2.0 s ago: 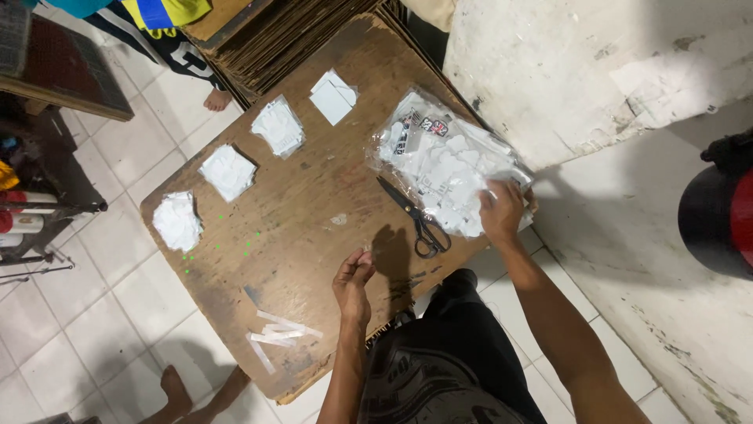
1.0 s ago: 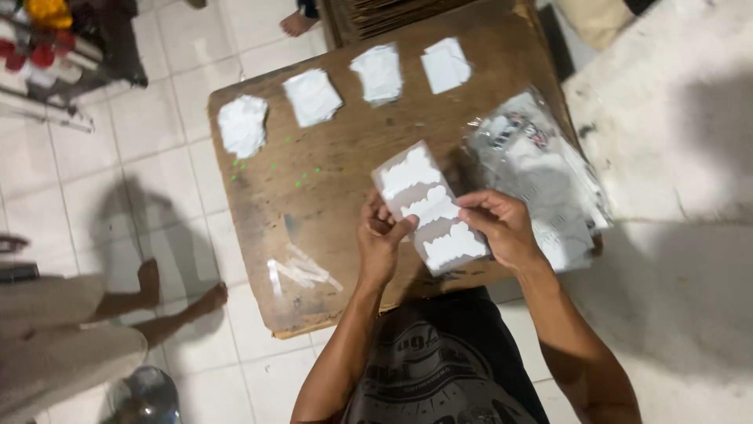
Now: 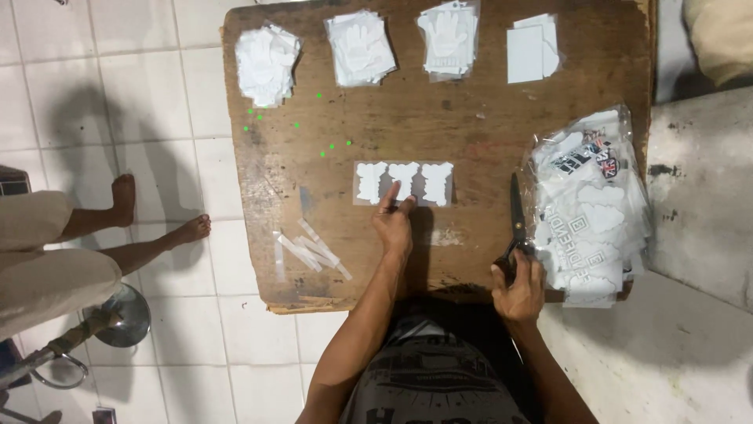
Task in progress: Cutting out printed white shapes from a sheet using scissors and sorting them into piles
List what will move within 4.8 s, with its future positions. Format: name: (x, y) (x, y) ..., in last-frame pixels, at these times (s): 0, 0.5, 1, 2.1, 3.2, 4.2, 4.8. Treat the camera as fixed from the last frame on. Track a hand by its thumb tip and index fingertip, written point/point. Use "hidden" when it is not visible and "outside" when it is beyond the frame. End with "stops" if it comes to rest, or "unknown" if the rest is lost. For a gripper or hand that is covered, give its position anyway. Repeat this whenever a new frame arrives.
black scissors: (518, 236) (505, 273) (505, 273) (460, 266) (447, 233) (465, 198) (494, 229)
clear sheet with jagged white shapes: (402, 184) (427, 208) (419, 191) (406, 175) (414, 168) (407, 196) (437, 173)
left hand: (413, 198)/(396, 183) (388, 199)/(394, 171) (421, 209)/(413, 189) (417, 190)/(400, 177) (430, 182)/(411, 169) (433, 210)/(417, 192) (432, 191)/(418, 174)
right hand: (492, 267)/(513, 249) (440, 196)/(450, 177) (441, 189)/(455, 190) (468, 295)/(465, 263) (446, 266)/(446, 241) (449, 218)/(468, 197) (493, 263)/(499, 227)

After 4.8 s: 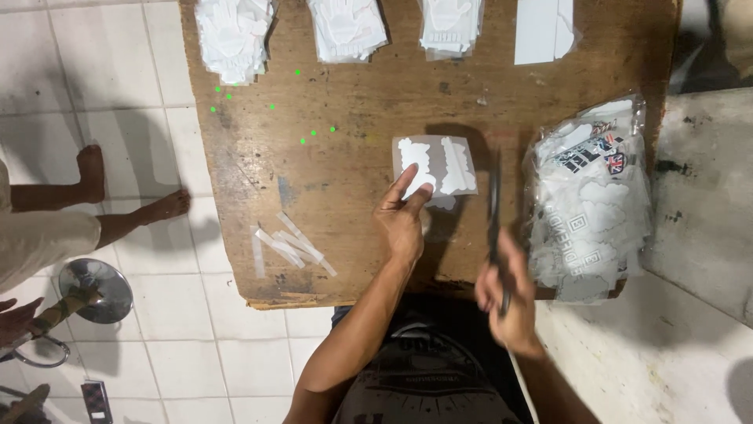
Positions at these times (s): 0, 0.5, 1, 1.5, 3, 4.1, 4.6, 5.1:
black scissors: (495, 233) (451, 256) (449, 251) (444, 231) (512, 233) stops
clear sheet with jagged white shapes: (433, 166) (436, 170) (440, 172) (429, 164) (388, 196) (288, 159) (297, 139) (452, 4)
cut piece with one jagged white shape: (442, 201) (442, 201) (442, 201) (442, 201) (418, 218) (281, 163) (343, 10) hidden
left hand: (428, 187)/(412, 166) (434, 190)/(417, 171) (436, 192)/(420, 173) (433, 194)/(411, 172) (403, 204)/(384, 185) (283, 164)/(280, 164) (309, 160)/(295, 147) (367, 148)/(352, 127)
right hand: (492, 272)/(500, 229) (453, 285)/(448, 249) (446, 285)/(450, 253) (445, 257)/(445, 232) (416, 213)/(421, 190) (305, 154)/(306, 144) (370, 38)/(376, 34) (466, 12)/outside

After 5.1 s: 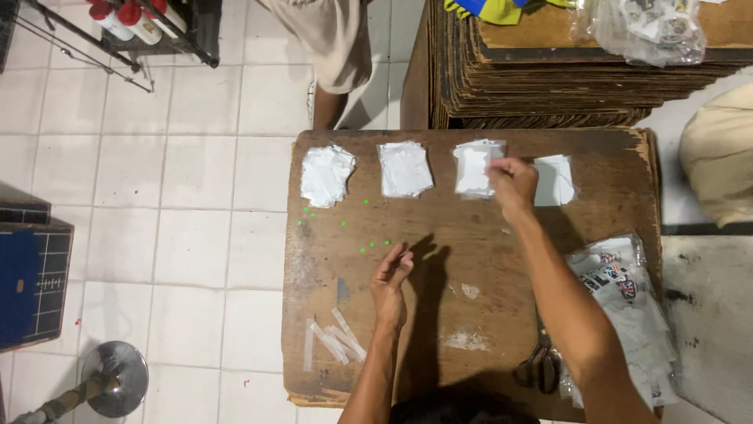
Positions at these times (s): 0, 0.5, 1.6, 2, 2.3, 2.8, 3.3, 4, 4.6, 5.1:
black scissors: (541, 351) (541, 351) (541, 351) (541, 351) (541, 351) (541, 351) (538, 338) (521, 351) (504, 353) (479, 361)
clear FENDI logo sheet: hidden hidden (610, 378) outside (584, 408) (461, 293) (438, 281) (438, 281) (437, 281) (439, 288)
left hand: (412, 263)/(401, 245) (409, 292)/(403, 276) (464, 380)/(460, 360) outside (541, 420)/(543, 382) (447, 302)/(434, 281) (432, 296)/(419, 276) (434, 301)/(420, 277) (434, 304)/(417, 278) (424, 313)/(395, 270)
right hand: (486, 173)/(487, 164) (580, 337)/(589, 334) (624, 392)/(639, 388) outside (635, 410)/(641, 398) (530, 343)/(533, 329) (519, 375)/(544, 349) (509, 374)/(513, 353) (509, 370)/(498, 361) (489, 380)/(477, 367)

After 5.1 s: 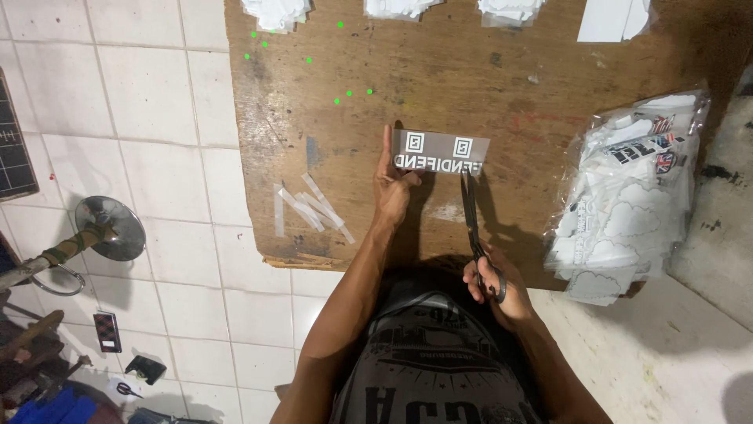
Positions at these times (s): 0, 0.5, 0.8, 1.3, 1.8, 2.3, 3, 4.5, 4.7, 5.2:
black scissors: (475, 238) (469, 238) (464, 234) (460, 230) (454, 204) (452, 200) (449, 204) (519, 237) stops
clear FENDI logo sheet: (441, 154) (440, 151) (443, 142) (442, 141) (445, 142) (444, 141) (444, 141) outside outside outside
cut piece with one FENDI logo: hidden hidden hidden hidden hidden hidden hidden (461, 123) (465, 125) outside
left hand: (419, 184)/(387, 130) (424, 172)/(405, 140) (435, 165)/(399, 129) (434, 164)/(413, 140) (436, 164)/(415, 147) (436, 164)/(415, 147) (435, 164)/(414, 148) (275, 0)/outside (278, 2)/outside (304, 151)/(283, 144)
right hand: (483, 257)/(471, 242) (477, 257)/(467, 238) (473, 256)/(462, 237) (469, 249)/(458, 233) (454, 222)/(448, 209) (450, 220)/(446, 210) (445, 227)/(449, 213) (471, 137)/(481, 103) (475, 136)/(477, 108) outside

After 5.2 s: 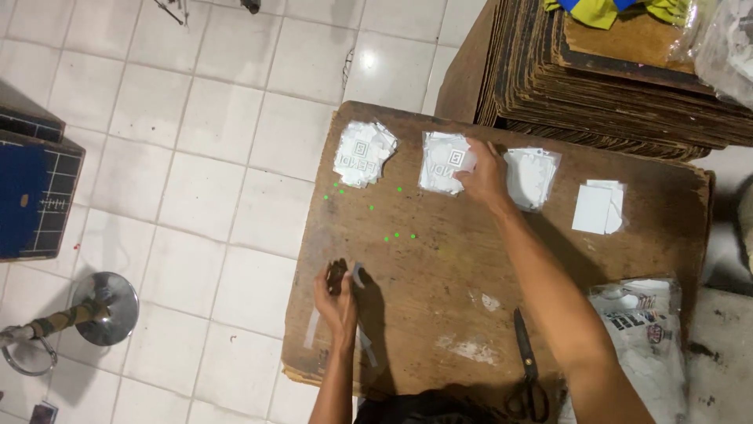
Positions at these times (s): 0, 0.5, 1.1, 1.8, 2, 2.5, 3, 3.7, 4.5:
black scissors: (528, 367) (528, 367) (528, 367) (528, 367) (528, 367) (528, 367) (515, 363) (496, 381) (476, 351)
clear sheet with white tree shapes: hidden hidden outside outside outside (508, 358) (442, 284) (456, 279) (457, 281)
left hand: (345, 273)/(329, 264) (387, 275)/(370, 256) (463, 368)/(454, 339) (466, 388)/(464, 362) outside/(499, 413) (490, 373)/(478, 334) (448, 302)/(435, 283) (461, 298)/(449, 281) (467, 301)/(450, 285)
right hand: (455, 175)/(468, 139) (579, 380)/(600, 375) outside outside outside (570, 374)/(563, 361) (501, 400)/(526, 377) (494, 413)/(499, 388) (477, 369)/(474, 353)

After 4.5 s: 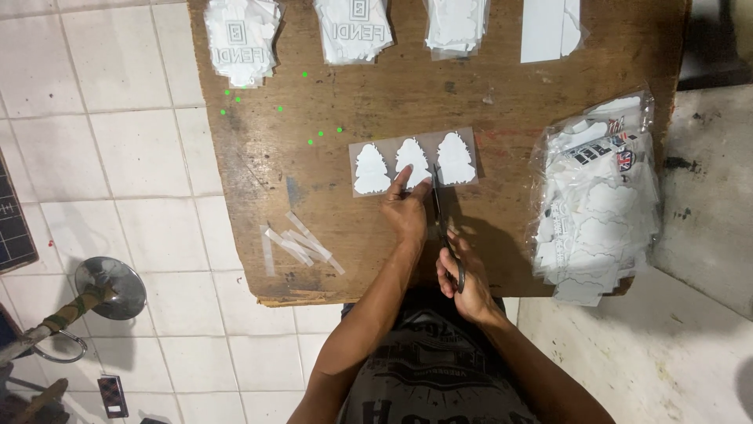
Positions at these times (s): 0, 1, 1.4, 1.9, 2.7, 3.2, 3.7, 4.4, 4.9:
black scissors: (444, 230) (454, 190) (494, 154) (446, 249) (444, 238) (476, 190) (519, 226) (530, 219) (530, 219)
clear sheet with white tree shapes: (413, 163) (394, 188) (432, 172) (430, 167) (433, 167) (402, 192) (390, 211) (385, 206) (388, 173)
cut piece with one white tree shape: hidden (452, 172) (452, 172) (452, 172) (452, 172) (452, 172) (452, 172) (427, 188) (395, 171)
left hand: (427, 181)/(407, 170) (427, 202)/(407, 186) (423, 189)/(405, 172) (423, 185)/(401, 169) (429, 186)/(407, 171) (411, 209)/(397, 190) (399, 230)/(382, 207) (387, 210)/(378, 195) (386, 190)/(379, 180)
right hand: (444, 247)/(443, 232) (443, 210)/(452, 191) (469, 188)/(503, 153) (451, 270)/(450, 251) (441, 260)/(446, 240) (457, 220)/(471, 192) (498, 227)/(508, 205) (418, 199)/(428, 168) (401, 174)/(429, 123)

